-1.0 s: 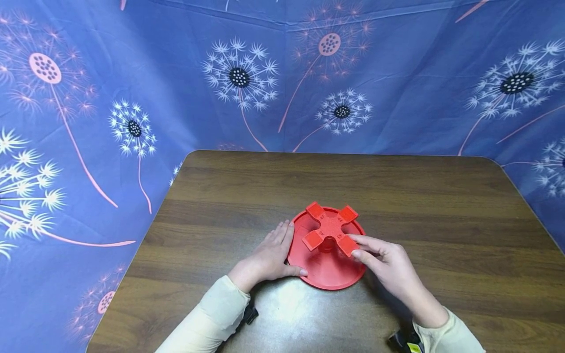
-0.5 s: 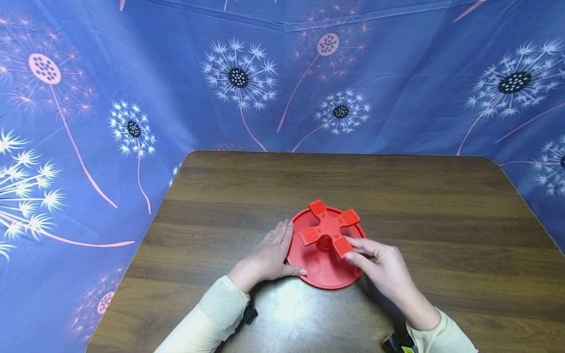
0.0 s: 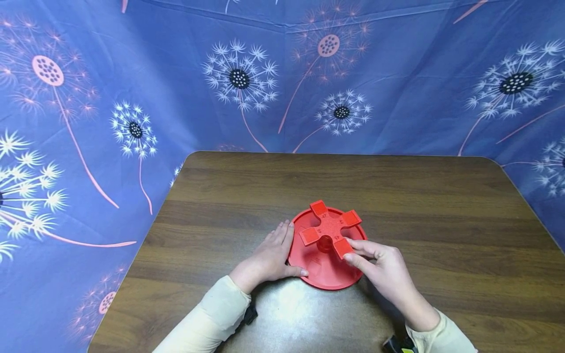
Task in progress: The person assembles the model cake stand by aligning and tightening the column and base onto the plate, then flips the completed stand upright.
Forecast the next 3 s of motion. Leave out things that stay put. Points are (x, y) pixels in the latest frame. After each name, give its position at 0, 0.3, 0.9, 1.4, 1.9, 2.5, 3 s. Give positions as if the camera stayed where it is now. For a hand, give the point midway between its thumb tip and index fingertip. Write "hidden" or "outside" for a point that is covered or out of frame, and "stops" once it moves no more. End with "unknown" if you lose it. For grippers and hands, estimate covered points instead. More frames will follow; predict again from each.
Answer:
red plastic cake stand: (328, 242) (327, 243) (328, 243) (328, 243) (327, 243) (331, 229) (334, 214)
right hand: (351, 254) (350, 254) (368, 242) (365, 256) (365, 256) (377, 245) (386, 231)

